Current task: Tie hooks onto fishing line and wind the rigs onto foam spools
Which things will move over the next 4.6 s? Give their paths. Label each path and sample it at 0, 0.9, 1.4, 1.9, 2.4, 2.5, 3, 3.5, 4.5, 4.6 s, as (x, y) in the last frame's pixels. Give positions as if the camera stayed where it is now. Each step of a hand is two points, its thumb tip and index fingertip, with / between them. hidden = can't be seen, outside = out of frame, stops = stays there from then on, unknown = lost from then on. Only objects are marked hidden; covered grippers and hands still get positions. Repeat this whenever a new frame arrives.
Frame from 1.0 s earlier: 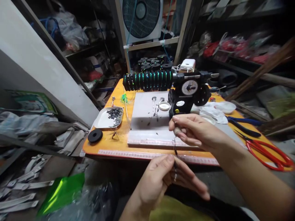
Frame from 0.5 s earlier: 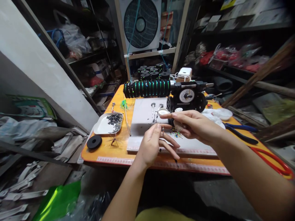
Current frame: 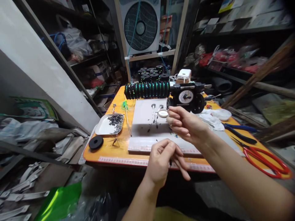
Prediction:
fishing line rig with black sinker: (170, 161) (169, 155) (168, 156) (165, 155) (169, 151) (169, 152) (167, 138) (169, 125) (171, 155) (168, 152)
left hand: (173, 140)/(179, 152) (166, 154)/(174, 163) (165, 156)/(171, 166) (164, 154)/(168, 163) (167, 147)/(167, 156) (167, 149)/(167, 158) (164, 137)/(161, 128) (170, 122)/(172, 130) (169, 148)/(180, 158) (167, 149)/(177, 157)
right hand: (166, 108)/(177, 119) (168, 110)/(176, 121) (168, 110)/(176, 121) (168, 110)/(177, 121) (169, 109)/(178, 121) (169, 111)/(178, 122) (168, 109)/(162, 118) (168, 102)/(164, 113) (167, 115)/(164, 123) (165, 132)/(164, 138)

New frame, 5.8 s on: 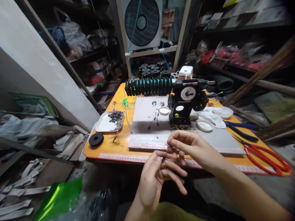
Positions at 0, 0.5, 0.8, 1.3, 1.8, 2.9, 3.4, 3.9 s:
fishing line rig with black sinker: (164, 159) (168, 156) (169, 142) stops
fishing line rig with black sinker: hidden (157, 123) (159, 123) (162, 123) (169, 140) (169, 134) (166, 122) (168, 135)
left hand: (159, 154)/(172, 160) (173, 156)/(173, 153) (172, 156)/(165, 146) (161, 127)/(165, 121) (166, 137)/(175, 153) (168, 140)/(175, 130) (169, 115)/(177, 123) (168, 133)/(175, 149)
right hand: (170, 141)/(170, 146) (170, 126)/(166, 116) (155, 109)/(155, 99) (163, 106)/(163, 117) (166, 111)/(166, 120) (169, 109)/(163, 116) (170, 104)/(159, 108) (163, 103)/(168, 113)

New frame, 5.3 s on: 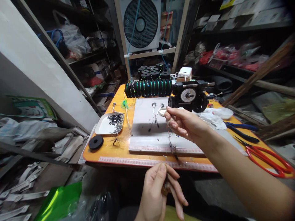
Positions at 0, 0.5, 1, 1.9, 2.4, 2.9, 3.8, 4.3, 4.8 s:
fishing line rig with black sinker: (166, 167) (168, 171) (165, 165) (169, 163) (168, 123) (165, 161) (167, 145) (164, 142) (167, 146)
left hand: (163, 162)/(177, 177) (165, 164)/(177, 163) (163, 167)/(164, 168) (160, 143)/(161, 136) (170, 120)/(172, 127) (170, 137)/(177, 149) (166, 139)/(169, 145) (167, 142)/(167, 151) (160, 145)/(163, 137)
right hand: (166, 108)/(167, 118) (166, 115)/(161, 123) (166, 159)/(165, 163) (166, 159)/(169, 165) (172, 107)/(162, 109) (166, 102)/(174, 110) (168, 105)/(172, 113) (166, 106)/(162, 103) (156, 103)/(159, 103)

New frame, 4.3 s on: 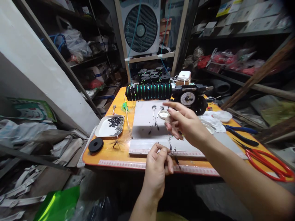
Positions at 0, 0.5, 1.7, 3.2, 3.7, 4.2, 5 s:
fishing line rig with black sinker: (158, 128) (158, 125) (166, 175) (168, 159) (166, 171) (167, 180) (168, 178)
left hand: (167, 145)/(168, 153) (160, 147)/(163, 139) (162, 173)/(174, 192) (168, 159)/(175, 175) (162, 170)/(174, 189) (162, 180)/(171, 193) (162, 182)/(171, 196)
right hand: (166, 109)/(162, 106) (156, 106)/(159, 106) (164, 132)/(166, 143) (163, 129)/(175, 145) (164, 130)/(174, 146) (164, 131)/(172, 146) (166, 131)/(174, 145)

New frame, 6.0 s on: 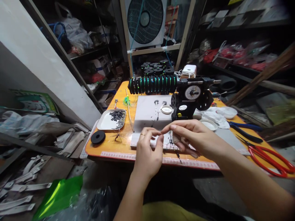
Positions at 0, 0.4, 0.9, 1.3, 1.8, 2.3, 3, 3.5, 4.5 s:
fishing line rig with black sinker: (167, 138) (172, 146) (172, 165) (172, 182) (165, 164) (170, 175) (166, 164) (168, 155) (168, 155)
fishing line rig with black sinker: hidden hidden (151, 127) (151, 127) (151, 127) (151, 127) (151, 127) (159, 119) (163, 140)
left hand: (164, 136)/(166, 137) (172, 144)/(181, 161) (169, 162)/(183, 180) (167, 162)/(183, 175) (162, 169)/(167, 168) (170, 178)/(172, 177) (172, 175)/(164, 158) (152, 157)/(153, 150) (164, 144)/(171, 159)
right hand: (169, 126)/(161, 133) (172, 121)/(175, 135) (169, 121)/(174, 135) (169, 120)/(174, 134) (165, 155)/(164, 160) (171, 166)/(170, 170) (152, 100)/(150, 100) (156, 106)/(157, 110) (164, 124)/(165, 136)

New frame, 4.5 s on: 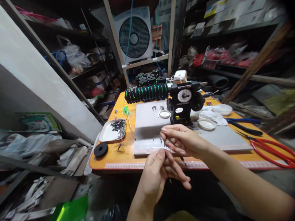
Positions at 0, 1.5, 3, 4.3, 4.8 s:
fishing line rig with black sinker: (164, 144) (162, 137) (163, 157) (158, 136) (162, 141)
left hand: (164, 149)/(173, 163) (163, 137)/(173, 146) (161, 166)/(175, 182) (160, 136)/(162, 133) (168, 143)/(171, 152)
right hand: (161, 129)/(164, 140) (161, 120)/(160, 131) (159, 123)/(166, 135) (158, 127)/(152, 133) (162, 119)/(168, 129)

